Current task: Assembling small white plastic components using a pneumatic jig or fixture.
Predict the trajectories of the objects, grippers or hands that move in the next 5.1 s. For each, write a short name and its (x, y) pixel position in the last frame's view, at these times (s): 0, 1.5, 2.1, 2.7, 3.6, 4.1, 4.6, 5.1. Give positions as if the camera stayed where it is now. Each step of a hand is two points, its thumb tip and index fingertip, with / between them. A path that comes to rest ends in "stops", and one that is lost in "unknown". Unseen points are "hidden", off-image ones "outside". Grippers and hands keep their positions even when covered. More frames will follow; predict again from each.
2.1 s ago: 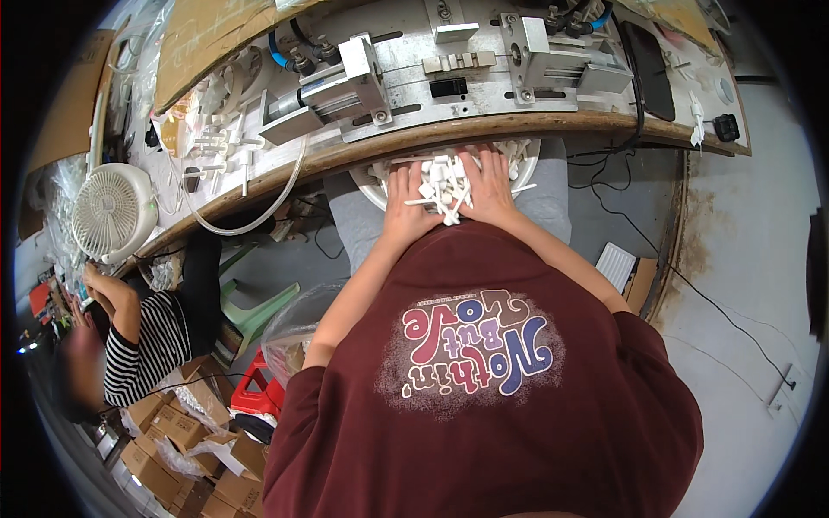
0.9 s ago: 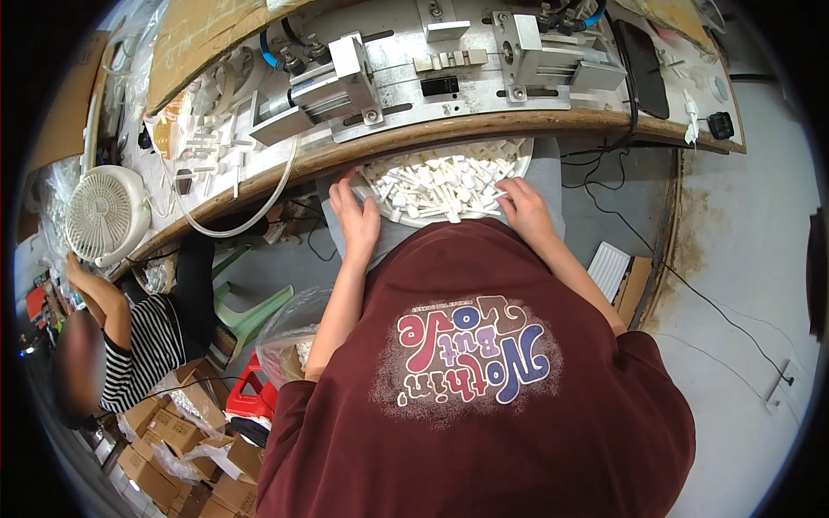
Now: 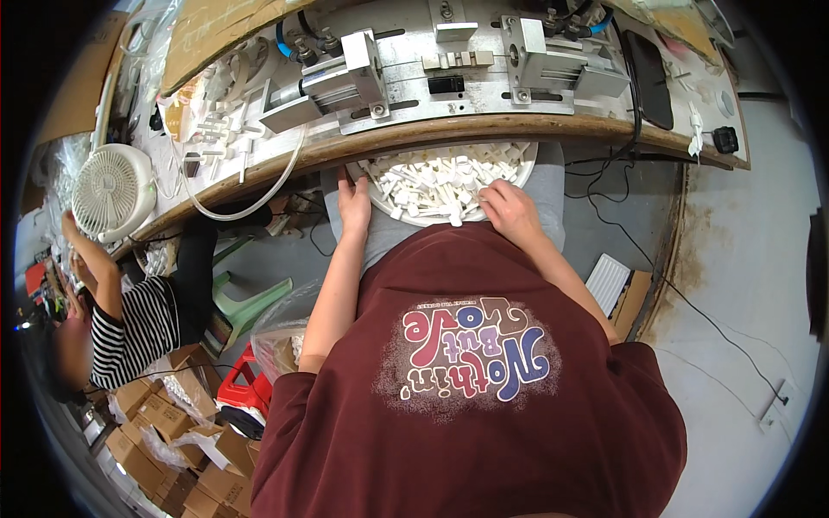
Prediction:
white perforated plastic basket: (446, 177) (432, 168) (392, 183) (315, 248) (337, 396) (351, 390) (327, 411) (327, 446)
batch of white plastic parts: (443, 184) (433, 169) (395, 183) (320, 242) (344, 391) (330, 381) (312, 361) (312, 361)
left hand: (363, 177)/(343, 165) (365, 198)/(371, 204) (343, 237)/(346, 240) (273, 307)/(281, 305) (356, 449)/(358, 441) (366, 404)/(348, 410) (308, 422)/(312, 437) (302, 432)/(294, 446)
right hand: (484, 204)/(486, 196) (506, 146)/(504, 142) (476, 146)/(472, 128) (386, 199)/(380, 180) (325, 357)/(325, 342) (334, 354)/(337, 332) (339, 322)/(334, 319) (345, 300)/(342, 300)

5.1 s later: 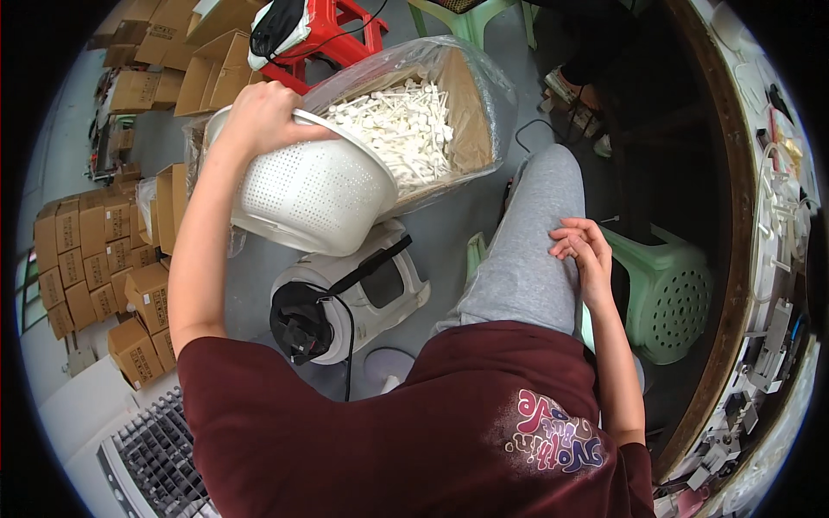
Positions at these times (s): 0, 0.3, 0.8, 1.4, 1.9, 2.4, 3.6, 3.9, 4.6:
white perforated plastic basket: (304, 181) (271, 164) (605, 296) (673, 353) (638, 324) (642, 338) (740, 477) stops
left hand: (324, 132)/(286, 116) (291, 101)/(240, 90) (590, 297)/(572, 208) (625, 338)/(644, 329) (591, 320)/(601, 317) (596, 346)/(600, 344) unknown
right hand: (574, 235)/(563, 223) (590, 249)/(576, 236) (600, 339)/(667, 298) (615, 399)/(623, 402) (600, 359)/(606, 353) (593, 359)/(600, 356) unknown

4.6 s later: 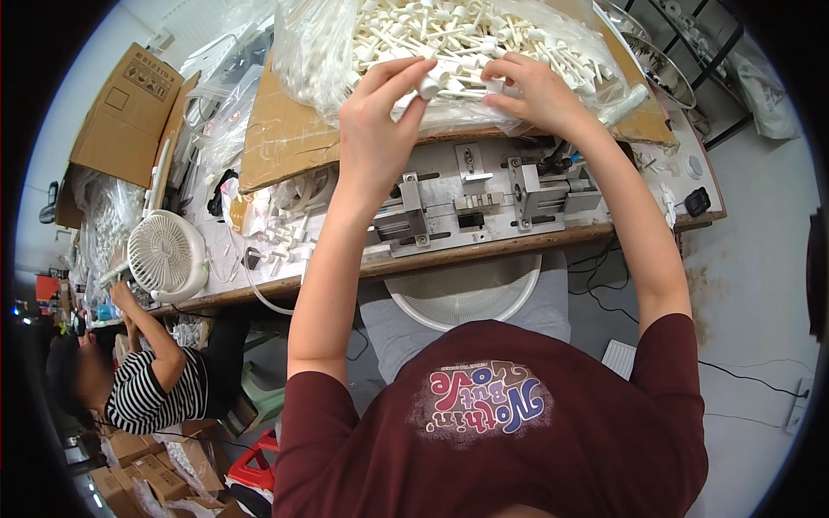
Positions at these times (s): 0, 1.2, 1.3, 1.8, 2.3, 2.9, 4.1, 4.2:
white plastic stem with cap: (430, 85) (467, 194) (468, 194) (460, 296) (460, 296) (460, 296) hidden hidden
white plastic stem with cap: (486, 87) (512, 167) (511, 181) (468, 204) (467, 196) (508, 227) (472, 227) (470, 230)
white plastic stem with cap: hidden hidden hidden hidden (504, 78) (471, 205) (456, 226) (457, 228)
left hand: (432, 99)/(434, 62) (477, 246)/(477, 228) (480, 246)/(478, 227) (472, 82)/(473, 73) (478, 84)/(475, 78) (464, 223)/(481, 195) (455, 258)/(460, 232) (459, 259)/(464, 234)
right hand: (488, 97)/(489, 79) (514, 196)/(514, 169) (515, 210)/(514, 187) (486, 246)/(481, 236) (479, 241)/(474, 228) (506, 259)/(508, 232) (445, 134)/(450, 113) (436, 103)/(441, 84)

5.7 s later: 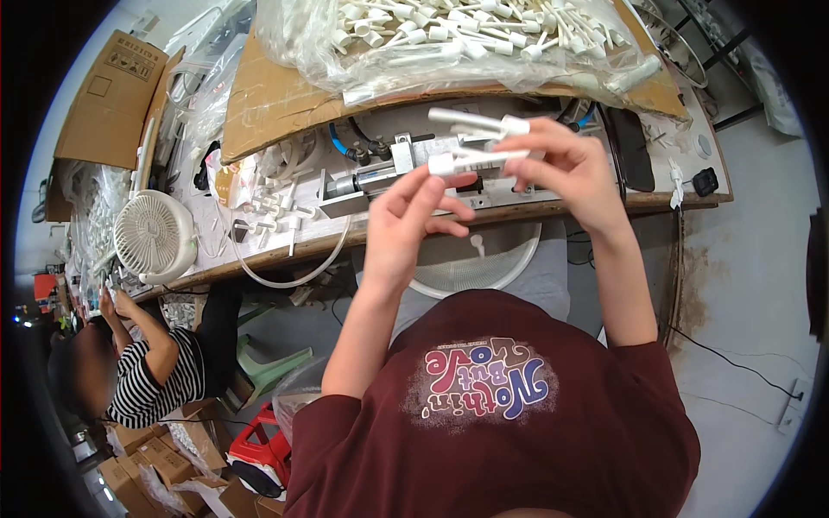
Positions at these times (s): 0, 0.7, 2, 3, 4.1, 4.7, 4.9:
white perforated plastic basket: (473, 262) (473, 262) (473, 262) (473, 262) (454, 257) (463, 274) (463, 278)
handful of white plastic stems: (490, 124) (525, 147) (480, 165) (535, 187) (464, 160) hidden hidden
left hand: (448, 187)/(454, 161) (475, 216)/(475, 197) (498, 216)/(491, 187) (476, 207)/(476, 190) (471, 291)/(473, 273) (465, 315)/(470, 305) (475, 319)/(480, 306)
right hand: (516, 160)/(500, 142) (541, 177)/(530, 165) (500, 192)/(495, 175) (522, 214)/(528, 186) (475, 203)/(474, 194) (479, 288)/(478, 272) (485, 274)/(485, 259)

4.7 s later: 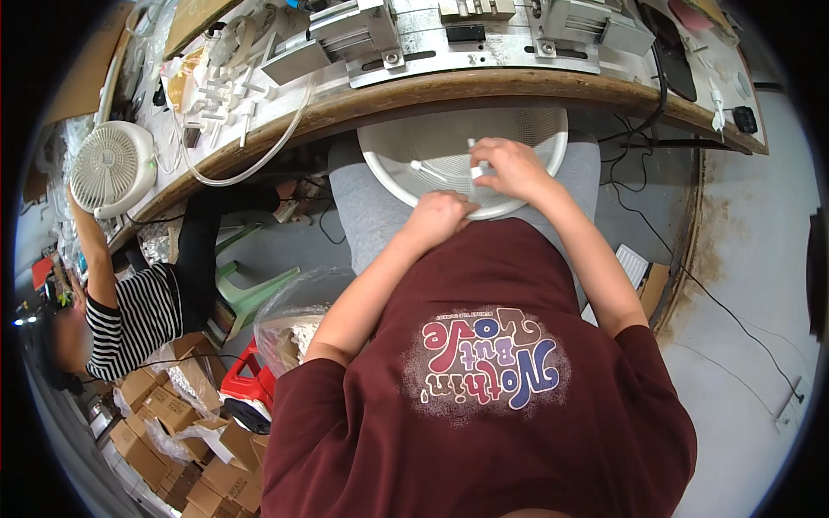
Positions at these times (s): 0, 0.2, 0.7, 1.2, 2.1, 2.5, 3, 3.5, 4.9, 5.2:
white plastic stem with cap: hidden hidden (436, 118) (450, 142) (439, 195) (464, 214) (441, 213) (461, 225) (461, 31) (463, 26)
left hand: (463, 221)/(469, 209) (475, 225)/(482, 210) (485, 226)/(488, 213) (443, 177)/(441, 166) (465, 188)/(469, 210) (466, 179)/(444, 203) (460, 177)/(437, 209) (468, 183)/(442, 209) (462, 89)/(469, 57) (471, 87)/(473, 57)
right hand: (481, 186)/(480, 168) (488, 176)/(488, 158) (438, 121)/(436, 102) (463, 150)/(459, 137) (483, 206)/(486, 184) (488, 217)/(489, 207) (485, 224)/(485, 214) (482, 229)/(481, 221) unknown

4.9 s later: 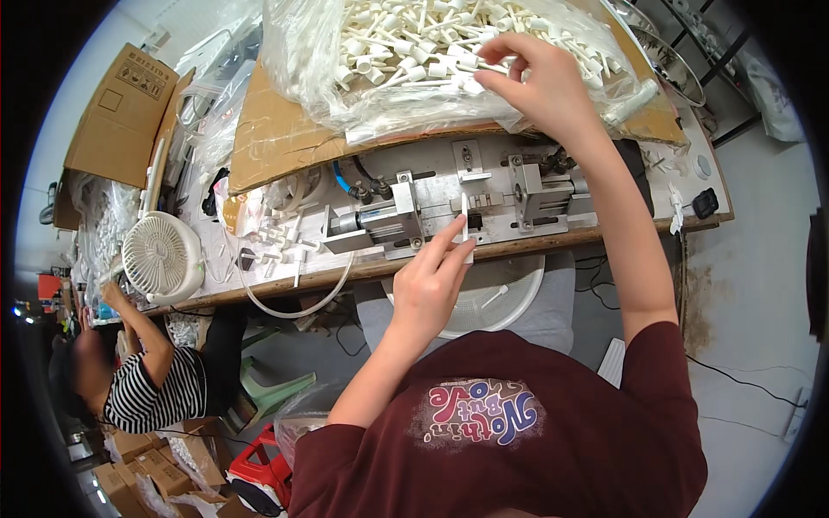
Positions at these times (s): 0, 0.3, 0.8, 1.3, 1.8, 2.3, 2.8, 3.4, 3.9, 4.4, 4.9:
white plastic stem with cap: (465, 220) (466, 207) (465, 196) (463, 192) hidden hidden hidden hidden hidden hidden hidden
handful of white plastic stems: hidden (456, 72) (462, 61) (520, 97) (510, 263) (551, 235) (542, 227) (544, 229) (537, 260) (504, 281) (542, 250)
left hand: (465, 266)/(471, 245) (472, 258)/(473, 236) (473, 250)/(475, 230) (477, 248)/(475, 230) (494, 269)/(489, 231) (469, 251)/(474, 230) (477, 256)/(480, 232) (474, 251)/(474, 230) (478, 249)/(475, 229) (501, 296)/(508, 267) (473, 253)/(474, 234)
right hand: (487, 82)/(491, 60) (470, 86)/(467, 64) (473, 77)/(480, 66) (514, 96)/(491, 78) (499, 247)/(484, 210) (538, 221)/(538, 214) (529, 213)/(529, 216) (516, 230)/(503, 224) (516, 238)/(507, 211) (497, 248)/(479, 207) (520, 239)/(521, 218)

